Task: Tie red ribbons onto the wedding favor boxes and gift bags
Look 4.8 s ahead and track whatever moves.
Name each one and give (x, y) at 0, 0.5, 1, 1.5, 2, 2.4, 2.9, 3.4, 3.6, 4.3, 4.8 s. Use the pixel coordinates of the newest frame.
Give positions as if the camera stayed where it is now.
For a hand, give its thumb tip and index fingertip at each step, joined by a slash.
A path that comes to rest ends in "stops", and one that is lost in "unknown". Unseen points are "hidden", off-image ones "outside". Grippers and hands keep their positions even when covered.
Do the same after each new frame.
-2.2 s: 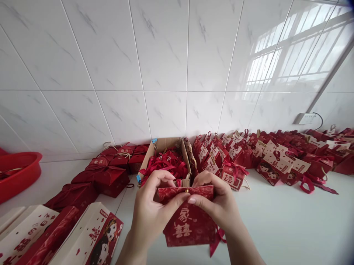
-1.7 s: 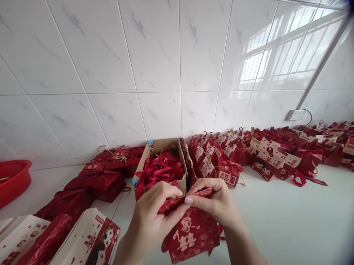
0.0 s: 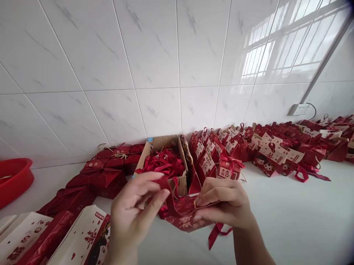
red floral gift bag: (188, 214) (189, 213) (185, 217) (185, 215) (186, 209) (184, 207) (184, 205) (185, 201) (186, 197) stops
short red ribbon: (169, 194) (176, 198) (179, 206) (177, 214) (177, 217) (181, 221) (181, 223) (185, 224) (184, 222) (182, 217) (181, 214)
left hand: (166, 188)/(158, 174) (174, 194)/(180, 192) (184, 199)/(188, 199) (188, 208)/(187, 206) (186, 213)/(189, 210) (188, 215)/(193, 211) (188, 220)/(193, 217) (191, 219)/(200, 208) (192, 218)/(200, 204) (189, 210)/(197, 210) (191, 205)/(200, 207)
right hand: (195, 217)/(197, 211) (197, 217)/(197, 211) (197, 217)/(195, 217) (199, 220)/(197, 219) (199, 221)/(197, 220) (200, 221)/(197, 217) (201, 220)/(196, 218) (202, 211)/(196, 215) (202, 211)/(196, 217) (200, 214)/(193, 222) (200, 211)/(193, 221)

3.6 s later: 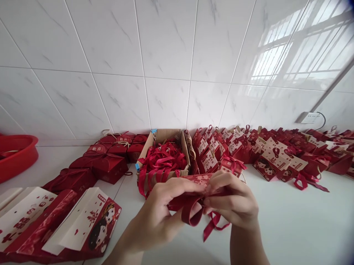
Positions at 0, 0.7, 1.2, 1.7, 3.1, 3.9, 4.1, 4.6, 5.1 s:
red floral gift bag: (194, 189) (195, 189) (195, 189) (197, 187) (197, 202) (197, 208) (194, 201) (191, 199) (191, 198)
short red ribbon: (191, 212) (190, 208) (188, 205) (201, 219) (191, 209) (190, 202) (189, 197) (187, 198) (186, 199)
left hand: (199, 210)/(207, 197) (197, 202)/(205, 203) (198, 197)/(208, 201) (202, 218)/(211, 208) (194, 207)/(204, 200) (197, 210)/(203, 194) (196, 203)/(199, 185) (197, 206)/(201, 193) (198, 207)/(198, 196)
right hand: (210, 204)/(204, 209) (208, 207)/(202, 213) (208, 204)/(201, 212) (218, 205)/(211, 209) (207, 205)/(207, 203) (203, 199)/(202, 195) (204, 200)/(200, 199) (204, 203)/(198, 203) (204, 201)/(198, 204)

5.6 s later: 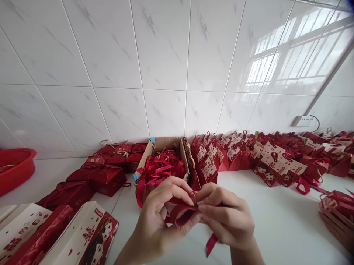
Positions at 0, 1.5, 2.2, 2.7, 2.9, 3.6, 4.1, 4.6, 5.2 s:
red floral gift bag: (191, 210) (195, 212) (192, 213) (222, 203) (256, 181) (230, 175) stops
short red ribbon: (184, 214) (183, 201) (179, 186) hidden hidden hidden hidden hidden hidden
cream and red gift bag with cartoon couple: (90, 237) (90, 237) (90, 237) (90, 237) (90, 237) (90, 237) (86, 241) (132, 218) (183, 193)
left hand: (197, 218)/(193, 210) (192, 202)/(188, 202) (183, 189)/(187, 185) (172, 184)/(170, 170) (159, 178)/(154, 168) (88, 188)/(78, 184) (86, 214)/(93, 203) unknown
right hand: (203, 211)/(197, 215) (194, 204)/(209, 205) (190, 194)/(198, 184) (225, 178)/(228, 173) (272, 168)/(285, 167) (247, 159)/(253, 158) (251, 162)/(258, 160) (212, 181)/(211, 169) (188, 191)/(192, 182)

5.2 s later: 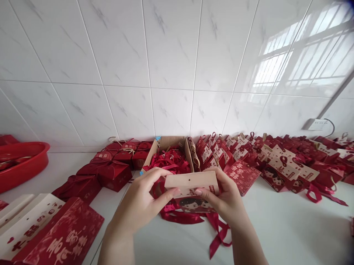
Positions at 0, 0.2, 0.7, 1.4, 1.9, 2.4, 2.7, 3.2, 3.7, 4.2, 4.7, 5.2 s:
cream and red gift bag with cartoon couple: (192, 192) (195, 196) (200, 207) (218, 198) (217, 199) (217, 199) (213, 200) (209, 200) stops
short red ribbon: hidden hidden hidden hidden (160, 172) (166, 168) (181, 184) (193, 190) (198, 190) (198, 196) (201, 204) (201, 204)
left hand: (176, 189)/(173, 175) (174, 182)/(172, 172) (179, 182)/(179, 187) (159, 174)/(161, 171) (160, 168)/(159, 171) (166, 159)/(165, 155) (178, 172)/(181, 171) (187, 185)/(197, 186) (195, 189)/(203, 185) (193, 190)/(201, 195) (197, 199)/(206, 207) (198, 199)/(206, 206)
right hand: (195, 190)/(200, 182) (197, 188)/(199, 179) (201, 186)/(216, 179) (223, 176)/(228, 173) (223, 177)/(228, 174) (222, 181)/(227, 175) (213, 182)/(214, 177) (205, 188)/(206, 184) (207, 182)/(207, 182) (213, 179)/(213, 180) (205, 189)/(209, 187) (206, 188)/(210, 187)

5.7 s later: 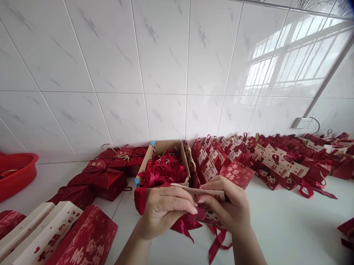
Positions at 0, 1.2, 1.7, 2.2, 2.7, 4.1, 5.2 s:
cream and red gift bag with cartoon couple: (204, 206) (199, 207) (198, 207) (198, 206) (196, 200) (189, 220) (195, 214)
short red ribbon: (191, 218) (195, 199) (194, 200) (193, 198) (168, 197) (177, 244) (177, 223)
left hand: (191, 207)/(199, 218) (186, 196)/(197, 200) (188, 196)/(196, 199) (186, 195)/(194, 199) (190, 201)/(175, 182) (191, 223)/(185, 223) (185, 196)/(189, 193)
right hand: (198, 196)/(202, 193) (204, 192)/(202, 194) (205, 195)/(200, 196) (206, 199)/(202, 200) (194, 215)/(202, 207) (192, 235)/(197, 235) (198, 208)/(205, 210)

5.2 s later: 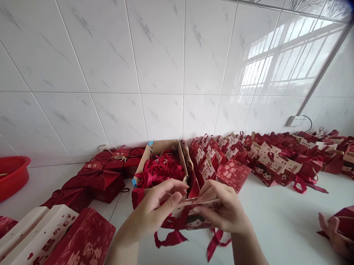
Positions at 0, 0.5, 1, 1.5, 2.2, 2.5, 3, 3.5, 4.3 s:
cream and red gift bag with cartoon couple: (192, 213) (210, 193) (214, 187) (197, 201) (195, 208) (195, 209) (195, 204) (197, 194) (202, 188)
short red ribbon: (174, 222) (191, 186) (194, 178) (167, 185) (175, 200) (177, 201) (178, 200) (181, 207) (179, 199)
left hand: (182, 196)/(186, 192) (185, 191)/(188, 194) (181, 195)/(183, 184) (152, 178)/(153, 177) (185, 195)/(193, 198) (188, 197)/(195, 197) (185, 207)/(191, 200) (186, 198)/(190, 202) (178, 194)/(185, 195)
right hand: (195, 207)/(202, 208) (213, 182)/(222, 184) (219, 176)/(228, 179) (200, 195)/(206, 197) (193, 211)/(199, 211) (195, 208)/(201, 209) (199, 206)/(202, 206) (199, 199)/(201, 203) (197, 193)/(212, 197)

